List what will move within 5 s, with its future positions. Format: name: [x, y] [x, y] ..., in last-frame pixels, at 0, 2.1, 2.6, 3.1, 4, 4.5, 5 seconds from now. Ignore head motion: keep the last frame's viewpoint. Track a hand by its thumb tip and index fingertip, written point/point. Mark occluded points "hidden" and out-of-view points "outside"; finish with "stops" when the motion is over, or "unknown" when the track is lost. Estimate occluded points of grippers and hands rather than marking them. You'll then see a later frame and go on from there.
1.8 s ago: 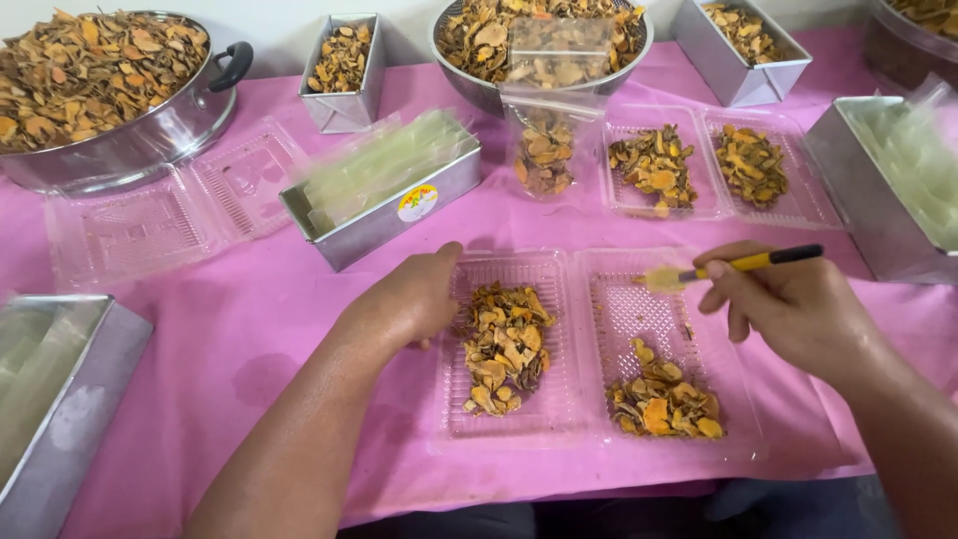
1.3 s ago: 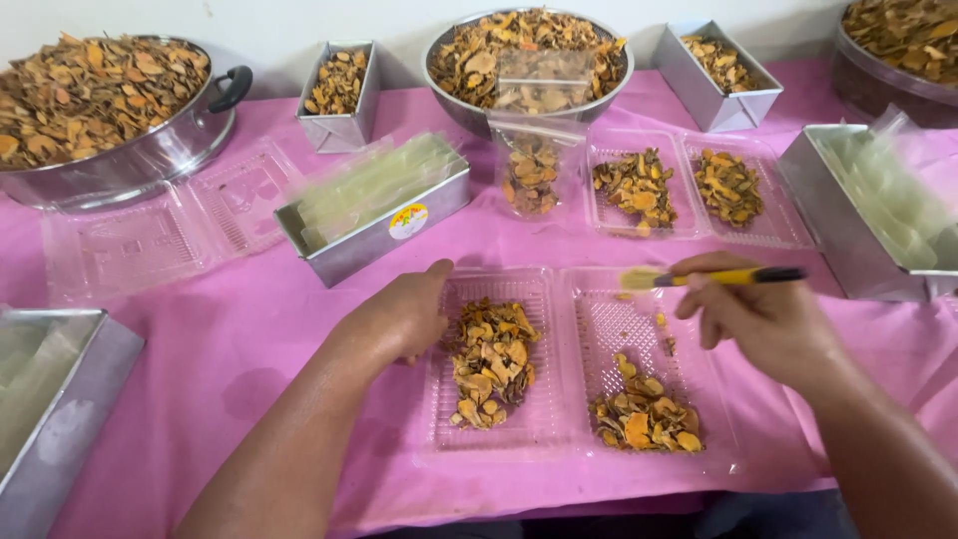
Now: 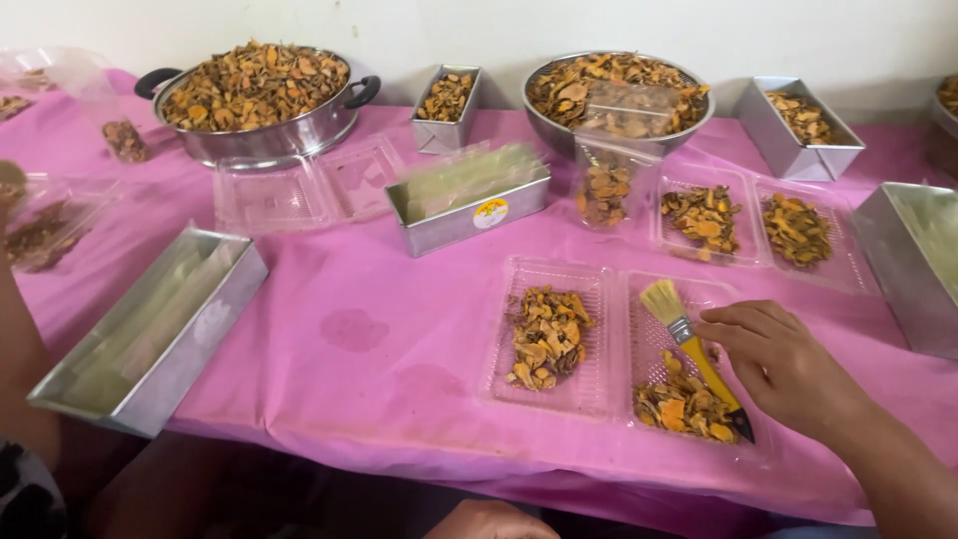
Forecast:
metal loaf tin of bags with yellow sticker: [470, 201] [476, 192] [440, 238] [420, 271] [427, 283] stops
right hand: [730, 346]/[693, 332] [436, 253]/[433, 227] [438, 298]/[440, 281] [454, 297]/[453, 306] [469, 282]/[432, 276] [487, 279]/[438, 294] [457, 295]/[468, 308]

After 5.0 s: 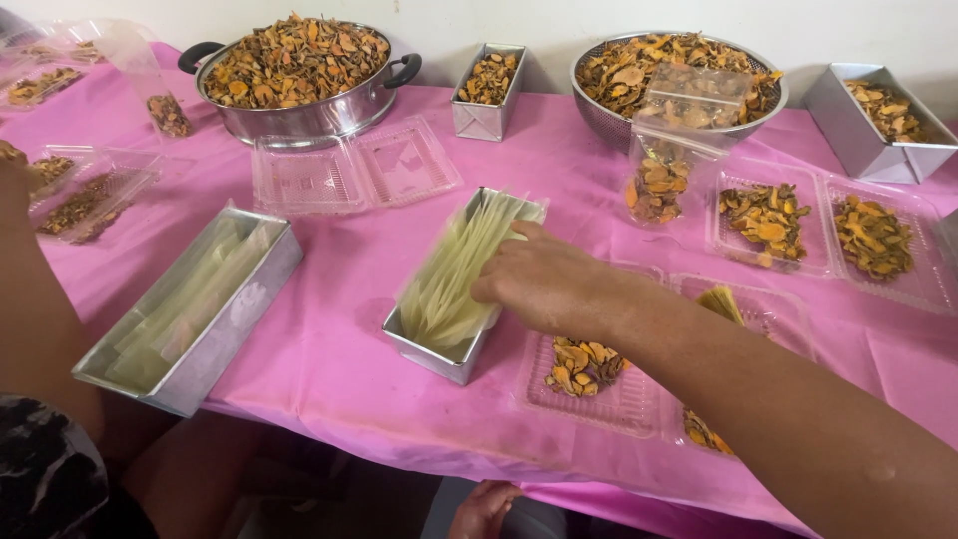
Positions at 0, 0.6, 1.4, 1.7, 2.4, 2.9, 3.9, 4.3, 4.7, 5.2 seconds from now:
metal loaf tin of bags with yellow sticker: [463, 284] [463, 284] [456, 252] [455, 244] [455, 244] [455, 244] [455, 244] [451, 245] [473, 223] [536, 179]
empty clear clamshell container: [355, 168] [355, 168] [355, 168] [355, 168] [355, 168] [355, 168] [355, 168] [345, 177] [353, 182] [371, 188]
clear zip bag: hidden [533, 141] [662, 246] [677, 249] [682, 209] [650, 204] [604, 215] [438, 189] [468, 162] [559, 126]
left hand: [503, 504]/[523, 493] [575, 538]/[576, 517] [521, 285]/[524, 245] [593, 249]/[575, 178] [691, 261]/[705, 143] [647, 188]/[684, 186] [359, 216]/[398, 178] [372, 231]/[378, 207] [376, 224]/[391, 216] [378, 236]/[395, 235]
right hand: [493, 301]/[503, 315] [628, 134]/[598, 130] [746, 224]/[716, 218] [753, 230]/[720, 225] [739, 191]/[748, 171] [660, 258]/[676, 179] [700, 278]/[672, 248] [435, 294]/[407, 268] [483, 266]/[479, 259] [539, 218]/[546, 211]

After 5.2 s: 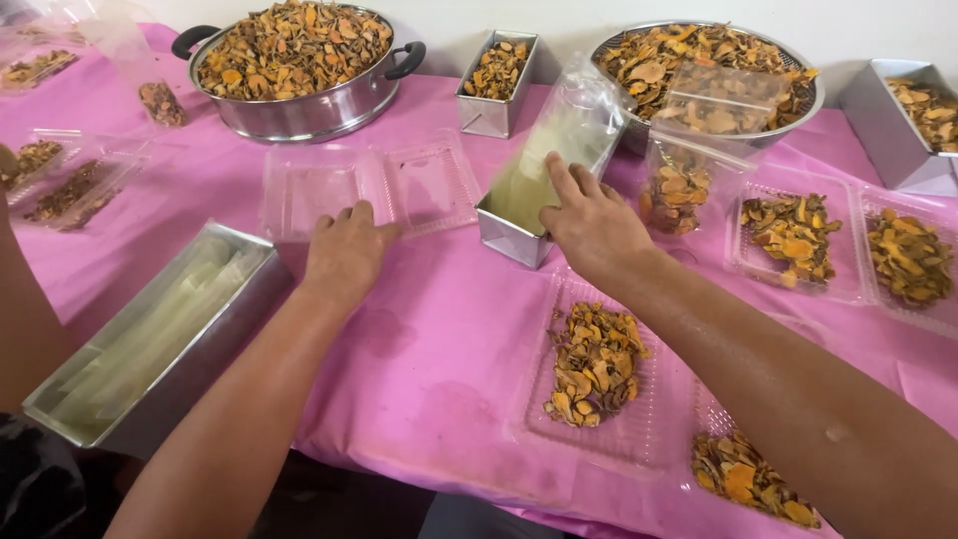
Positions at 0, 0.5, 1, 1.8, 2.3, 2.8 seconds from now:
long metal loaf tin of bags: [162, 337] [162, 337] [162, 337] [147, 284] [151, 274] [151, 274]
empty clear clamshell container: [373, 187] [377, 182] [396, 176] [400, 180] [364, 267] [351, 284]
clear zip bag: [575, 127] [546, 121] [599, 208] stops
left hand: [379, 238]/[397, 237] [380, 223]/[402, 220] [398, 223]/[421, 219] [402, 235]/[412, 227] [317, 325]/[340, 321] [275, 309]/[207, 326]
right hand: [550, 226]/[557, 218] [562, 228]/[501, 201] [311, 282]/[310, 282] [212, 365]/[211, 327] [521, 409]/[491, 364] [702, 494]/[663, 414]

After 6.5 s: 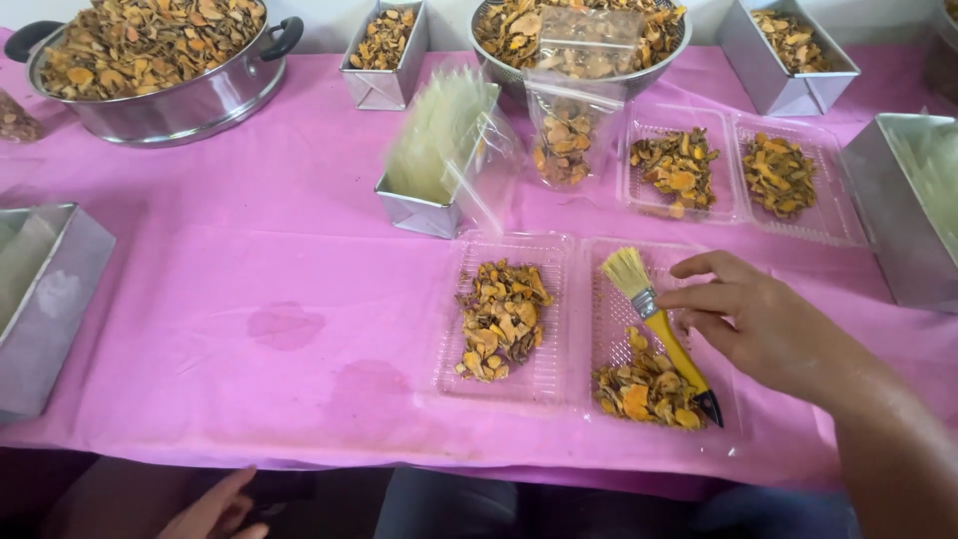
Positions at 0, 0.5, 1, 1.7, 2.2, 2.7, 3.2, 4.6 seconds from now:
yellow-handled brush: [659, 329] [698, 302] [740, 321] [738, 289] [711, 275] [682, 295] [679, 306] [675, 319]
left hand: [261, 530]/[250, 465] [562, 427]/[612, 402] [593, 415]/[614, 401] [610, 423]/[628, 401] [609, 428]/[639, 403] [587, 422]/[621, 392] [581, 423]/[609, 399] [598, 406]/[616, 381]
right hand: [688, 315]/[653, 302] [714, 316]/[674, 301] [715, 335]/[701, 321] [699, 293]/[716, 313] [691, 285]/[683, 279] [678, 321]/[657, 295] [683, 323]/[658, 310] [679, 393]/[648, 318]

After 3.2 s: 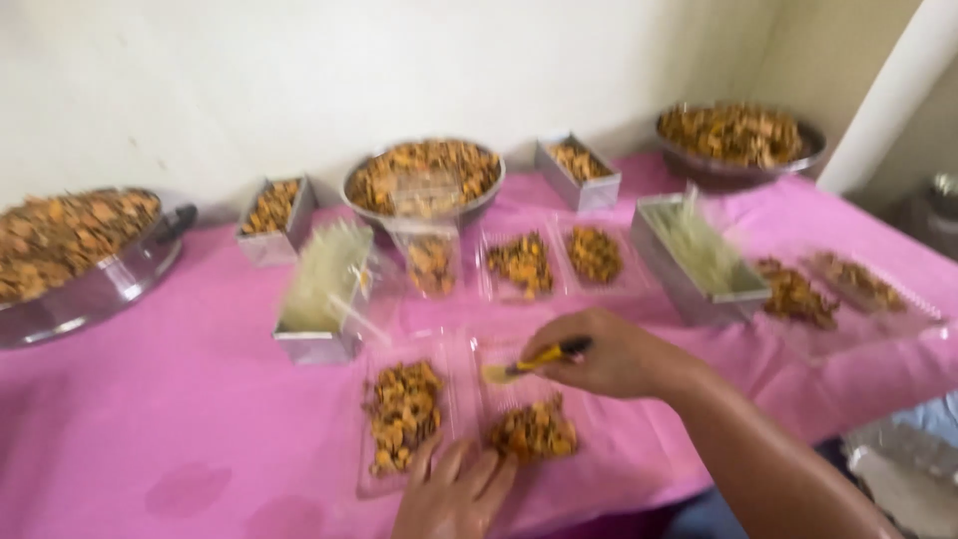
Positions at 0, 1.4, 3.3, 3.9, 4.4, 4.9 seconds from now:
yellow-handled brush: [536, 361] [546, 373] [540, 384] stops
clear zip bag: hidden hidden [640, 273] [715, 173] [710, 214] [712, 214]
left hand: [492, 485]/[509, 455] [501, 465]/[509, 437] outside [419, 360]/[393, 275] [367, 318]/[366, 288] [330, 304]/[337, 277]
right hand: [539, 373]/[522, 369] [557, 432]/[523, 378] [697, 299]/[721, 256] [742, 207]/[743, 171] [732, 250]/[726, 258] [732, 223]/[736, 240]

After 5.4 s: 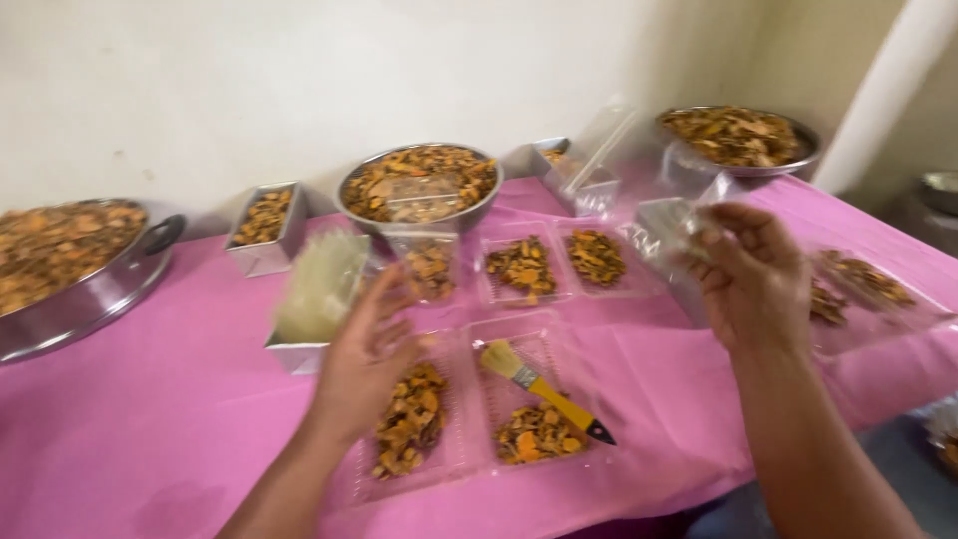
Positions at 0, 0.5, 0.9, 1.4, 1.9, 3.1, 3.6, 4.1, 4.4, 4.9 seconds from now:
yellow-handled brush: [546, 394] [546, 394] [546, 394] [546, 394] [546, 394] [546, 394] [547, 389] [549, 331] [464, 343] [507, 348]
clear zip bag: [636, 183] [467, 273] [464, 272] [445, 284] [431, 297] [420, 314] [371, 319] [344, 322] [368, 308] [428, 364]
left hand: [431, 339]/[391, 260] [470, 359]/[413, 185] [502, 336]/[411, 182] [497, 339]/[476, 238] [473, 353]/[465, 246] [495, 352]/[470, 264] [434, 338]/[426, 257] [397, 309]/[401, 245] [441, 333]/[417, 249] [469, 351]/[484, 320]
right hand: [706, 234]/[722, 212] [512, 324]/[506, 305] [489, 270]/[468, 263] [492, 292]/[470, 270] [500, 276]/[503, 269] [460, 292]/[440, 306] [563, 396]/[565, 386] [582, 337]/[570, 324] [500, 340]/[471, 338] [572, 432]/[523, 401]

